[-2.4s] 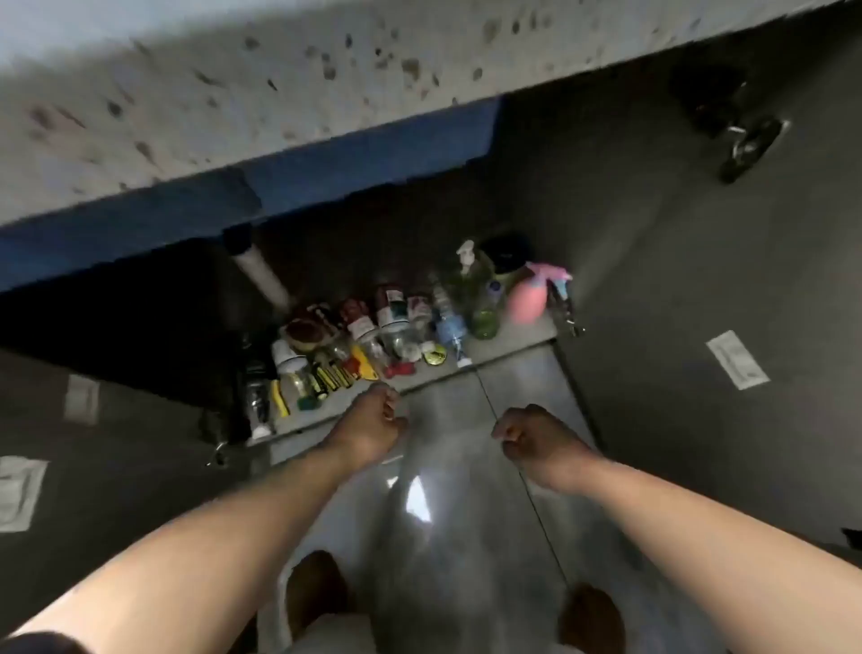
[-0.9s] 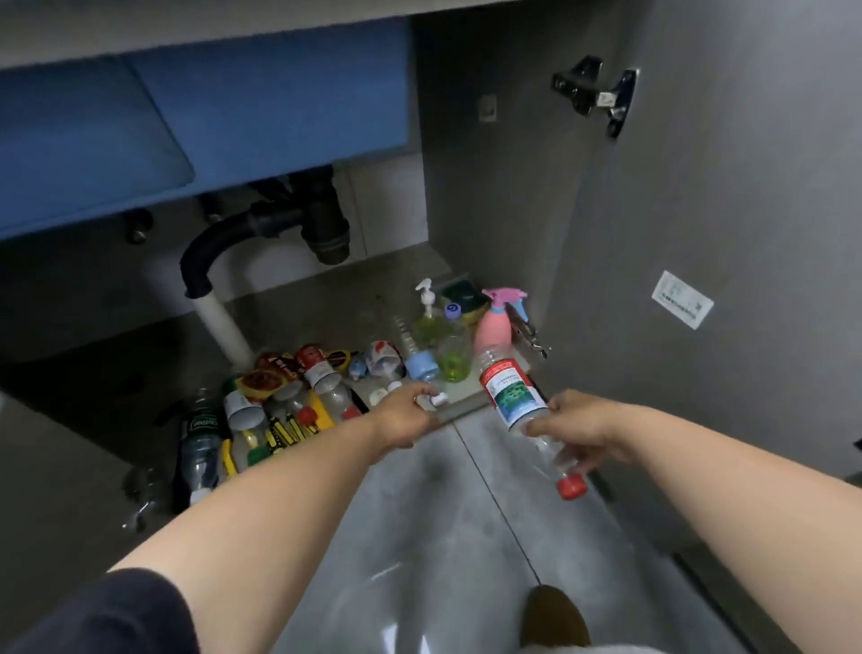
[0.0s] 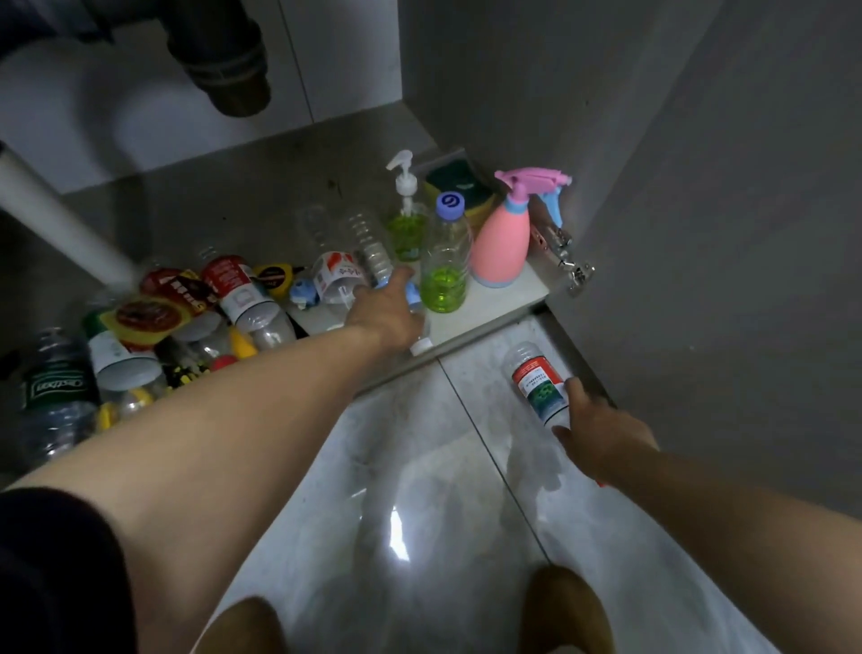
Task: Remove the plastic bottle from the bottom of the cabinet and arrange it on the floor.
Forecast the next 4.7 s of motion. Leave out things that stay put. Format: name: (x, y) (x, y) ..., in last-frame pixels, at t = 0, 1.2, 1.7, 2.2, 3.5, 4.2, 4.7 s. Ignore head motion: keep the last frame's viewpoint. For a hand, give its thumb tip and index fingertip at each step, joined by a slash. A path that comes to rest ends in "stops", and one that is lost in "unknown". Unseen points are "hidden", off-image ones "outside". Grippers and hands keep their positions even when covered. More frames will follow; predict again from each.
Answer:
clear bottle with red label and red cap: (550, 402) (558, 355) stops
clear bottle with light blue label: (385, 270) (520, 390) (545, 373) (503, 387) stops
clear bottle with white and orange label: (335, 270) (335, 270) (335, 270) (335, 270) (339, 261) (492, 432) (520, 392)
clear bottle with red label and red cap: (246, 302) (246, 302) (246, 302) (246, 302) (226, 280) (412, 406) (444, 426)
left hand: (420, 306)/(405, 264) (524, 422)/(509, 375) (500, 403)/(504, 372) (354, 379)/(380, 358) (281, 317)/(256, 271) (429, 472)/(433, 407) (469, 457)/(459, 413)
right hand: (553, 423)/(570, 379) (549, 437)/(542, 392) (572, 452)/(537, 400) (495, 421)/(479, 393) (334, 286)/(357, 281) (489, 467)/(511, 419) (520, 422)/(546, 381)

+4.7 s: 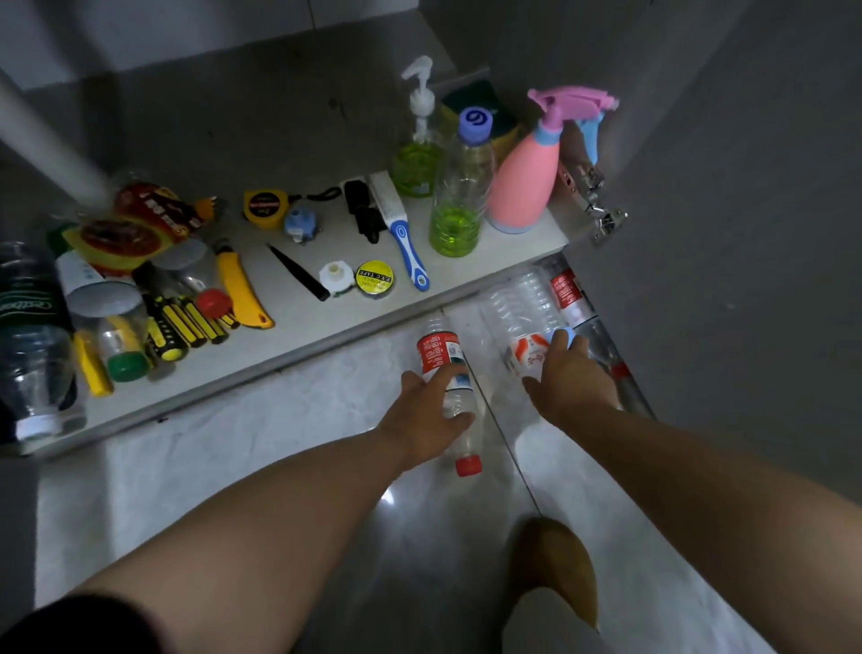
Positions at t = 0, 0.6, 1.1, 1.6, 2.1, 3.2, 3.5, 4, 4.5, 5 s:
clear bottle with white and orange label: (527, 348) (530, 342) (505, 321) stops
clear bottle with red label and red cap: (447, 378) (479, 353) (482, 349) (477, 343) stops
clear bottle with red label and red cap: (179, 253) (179, 253) (179, 253) (179, 253) (179, 253) (163, 276) (141, 257) (223, 229) (478, 417) (468, 407)
clear bottle with dark green label and white cap: (27, 330) (27, 330) (27, 330) (27, 330) (13, 279) (41, 282) (61, 272) (179, 245) (414, 315) (401, 429)
red and yellow carded package: (121, 236) (121, 236) (121, 236) (121, 236) (121, 236) (154, 236) (190, 241) (243, 248) (288, 255) (288, 255)
left hand: (471, 410)/(463, 365) (472, 387)/(465, 350) (493, 381)/(480, 350) (383, 369)/(399, 336) (71, 332)/(36, 296) (45, 308)/outside (59, 302)/(11, 265) (213, 295)/(221, 270) (450, 355)/(463, 346) (421, 461)/(413, 435)
right hand: (526, 378)/(557, 338) (514, 412)/(524, 350) (517, 413)/(526, 356) (488, 369)/(476, 325) (276, 367)/(269, 335) (210, 309)/(224, 328) (189, 300)/(223, 311) (373, 322)/(379, 317) (489, 463)/(488, 385) (453, 416)/(476, 384)

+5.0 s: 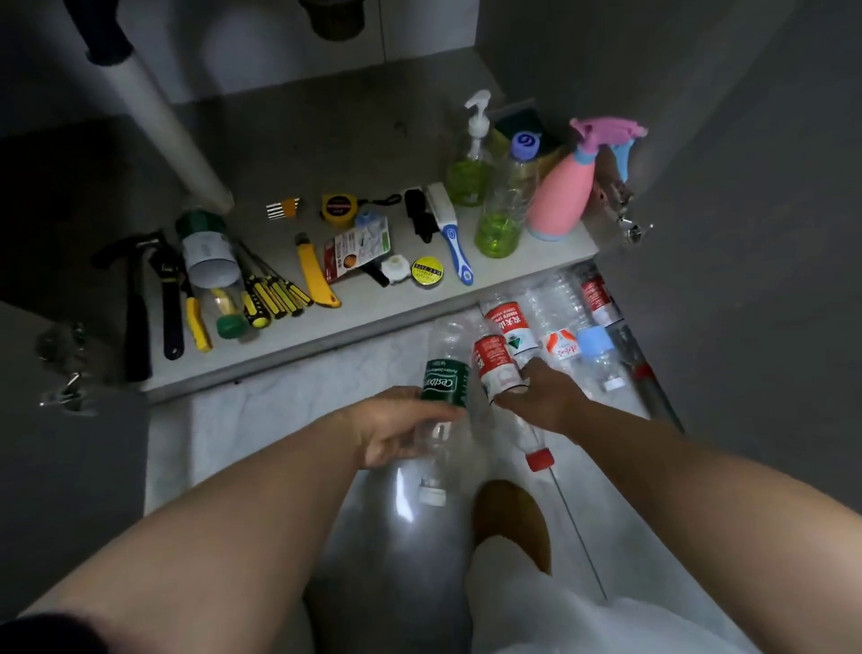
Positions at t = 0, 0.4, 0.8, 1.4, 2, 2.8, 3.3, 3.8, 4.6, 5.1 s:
clear bottle with red label and red cap: (504, 380) (480, 359) (481, 347) (482, 348) (482, 348) (486, 361) stops
clear bottle with dark green label and white cap: (443, 398) (424, 388) (453, 372) (452, 366) (453, 366) (447, 376) stops
clear bottle with green-white label and green cap: (211, 262) (211, 262) (211, 262) (211, 262) (211, 262) (202, 246) (235, 239) (394, 401) (414, 376) (413, 375)
left hand: (463, 420)/(454, 402) (452, 387)/(429, 389) (460, 392)/(428, 362) (458, 389)/(455, 354) (459, 393)/(445, 348) (240, 269)/(231, 243) (258, 271)/(238, 252) (394, 449)/(393, 420) (417, 410)/(401, 364) (420, 401)/(404, 361)
right hand: (489, 390)/(509, 368) (486, 398)/(483, 354) (494, 410)/(486, 356) (492, 422)/(486, 367) (482, 425)/(480, 369) (395, 330)/(373, 306) (366, 338)/(353, 322) (470, 408)/(436, 369) (477, 417)/(458, 366) (469, 420)/(451, 369)

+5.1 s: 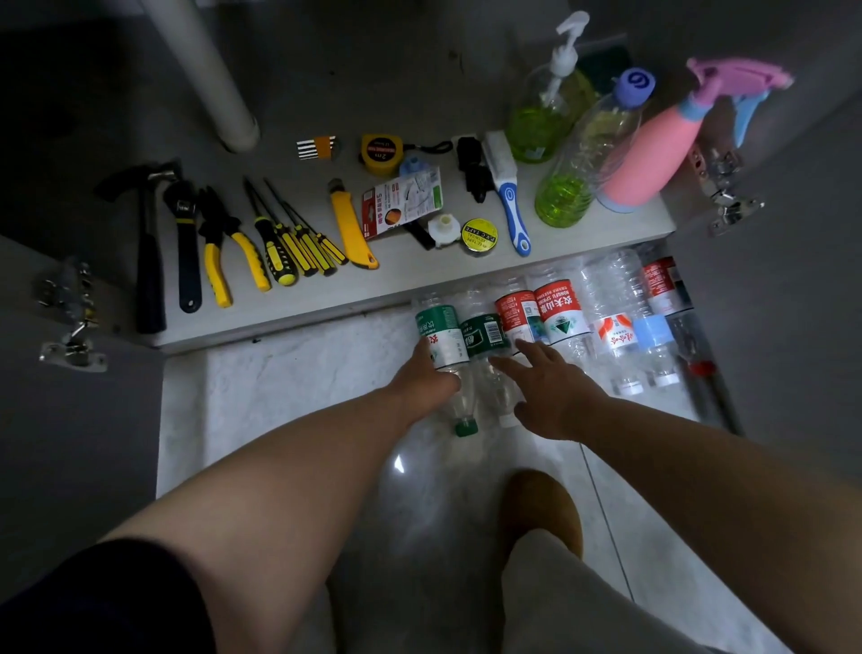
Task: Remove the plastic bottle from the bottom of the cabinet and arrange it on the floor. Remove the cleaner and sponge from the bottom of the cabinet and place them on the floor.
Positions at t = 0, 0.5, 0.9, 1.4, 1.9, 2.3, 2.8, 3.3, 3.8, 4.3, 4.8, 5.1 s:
pink spray bottle: (653, 156) (653, 156) (653, 156) (653, 156) (654, 153) (672, 232) (710, 444) (699, 432) stops
purple-capped bottle of green liquid: (590, 155) (590, 155) (590, 155) (590, 155) (590, 155) (590, 155) (590, 155) (590, 155) (580, 160) (468, 153) (465, 151) (535, 160)
pump bottle of green soap: (541, 117) (541, 117) (541, 117) (541, 117) (541, 117) (541, 117) (541, 117) (541, 117) (541, 117) (541, 117) (543, 123) (602, 205)
left hand: (460, 383)/(442, 336) (429, 330)/(436, 310) (245, 285)/(251, 277) (318, 252)/(321, 210) (505, 219)/(524, 192) (570, 264)/(592, 245) (630, 356)/(650, 352) (579, 284)/(592, 276) (566, 240)/(530, 156) (515, 158)/(465, 134) (503, 133)/(462, 122) (605, 155)/(547, 132)
right hand: (511, 407)/(494, 350) (508, 352)/(485, 312) (416, 288)/(414, 285) (514, 223)/(527, 206) (704, 121)/(722, 61) (779, 163)/(803, 160) (770, 419)/(788, 416) (711, 326)/(726, 282) (616, 107)/(626, 77) (561, 91)/(580, 36) (588, 64)/(581, 50) (695, 111)/(703, 125)

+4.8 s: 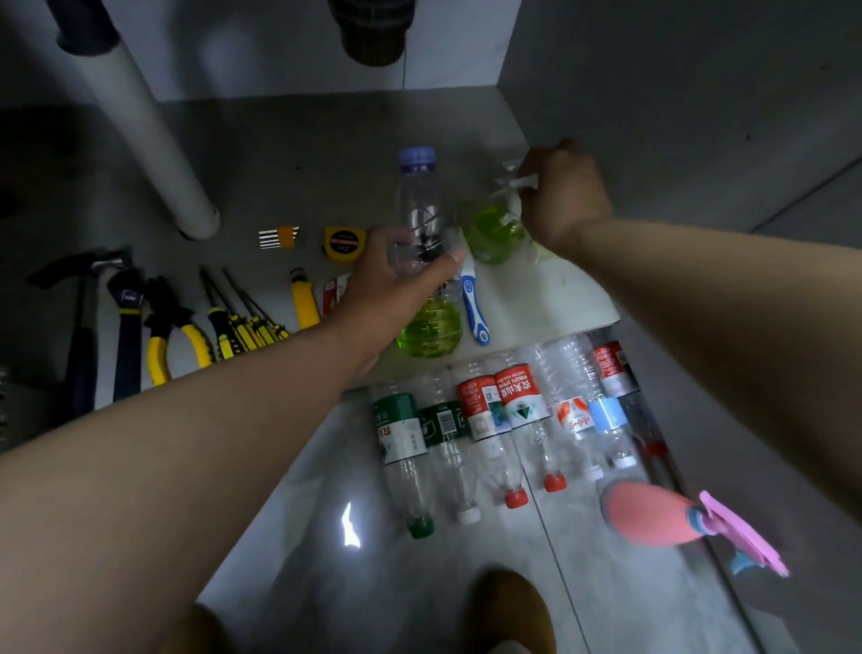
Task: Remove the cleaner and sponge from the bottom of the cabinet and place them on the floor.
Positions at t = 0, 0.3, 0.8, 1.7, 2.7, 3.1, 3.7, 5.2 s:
purple-capped bottle of green liquid: (424, 253) (488, 270) (573, 429) (648, 510) (664, 582) stops
pump bottle of green soap: (496, 224) (552, 304) (626, 545) hidden (588, 514) stops
bag of green and yellow sponges: (549, 193) (549, 193) (549, 193) (549, 193) (549, 193) (549, 193) (549, 203) (503, 275)
left hand: (459, 249)/(421, 233) (552, 284)/(499, 254) (668, 527)/(629, 441) (707, 626)/(704, 508) (566, 513)/(573, 470) (509, 455)/(515, 423) (437, 330)/(441, 282) (592, 265)/(504, 248)
right hand: (532, 185)/(526, 172) (626, 241)/(634, 251) (693, 558)/(692, 556) (713, 601)/(725, 530) (672, 633)/(680, 650) (595, 512)/(577, 506) (540, 276)/(577, 225) (535, 355)/(565, 267)

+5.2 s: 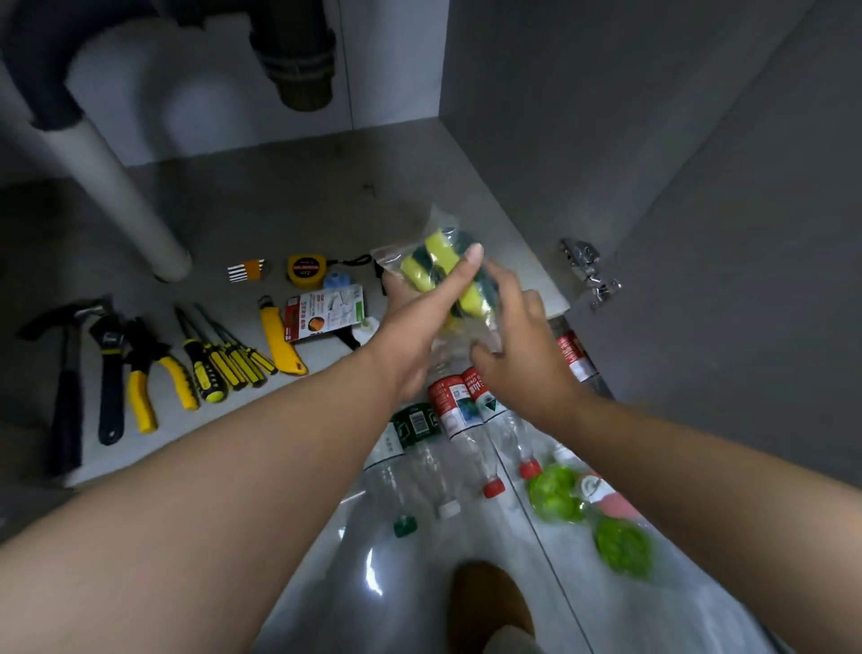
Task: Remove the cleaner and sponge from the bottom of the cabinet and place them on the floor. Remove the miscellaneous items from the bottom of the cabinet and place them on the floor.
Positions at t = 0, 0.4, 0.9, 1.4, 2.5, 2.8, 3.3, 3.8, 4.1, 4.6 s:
bag of green and yellow sponges: (444, 276) (457, 339) (541, 441) (540, 561) (540, 554) stops
red and yellow carded package: (325, 312) (325, 312) (325, 312) (325, 312) (325, 312) (325, 312) (325, 312) (323, 301) (322, 289) (328, 382)
blue and white scrub brush: (421, 294) (421, 294) (421, 294) (421, 294) (421, 294) (421, 294) (421, 294) (421, 294) (422, 306) (459, 356)
left hand: (492, 249)/(436, 251) (485, 356)/(483, 336) (630, 449)/(563, 405) (482, 486)/(474, 473) (500, 580)/(529, 529) (435, 511)/(459, 464) (316, 406)/(341, 363) (308, 370)/(316, 316) (282, 324)/(300, 298) (289, 373)/(301, 350)
right hand: (474, 340)/(484, 258) (518, 325)/(516, 295) (545, 493)/(570, 405) (542, 581)/(558, 560) (550, 553)/(598, 553) (577, 554)/(600, 592) (431, 395)/(428, 390) (438, 350)/(434, 333) (432, 355)/(445, 327) (456, 417)/(456, 415)

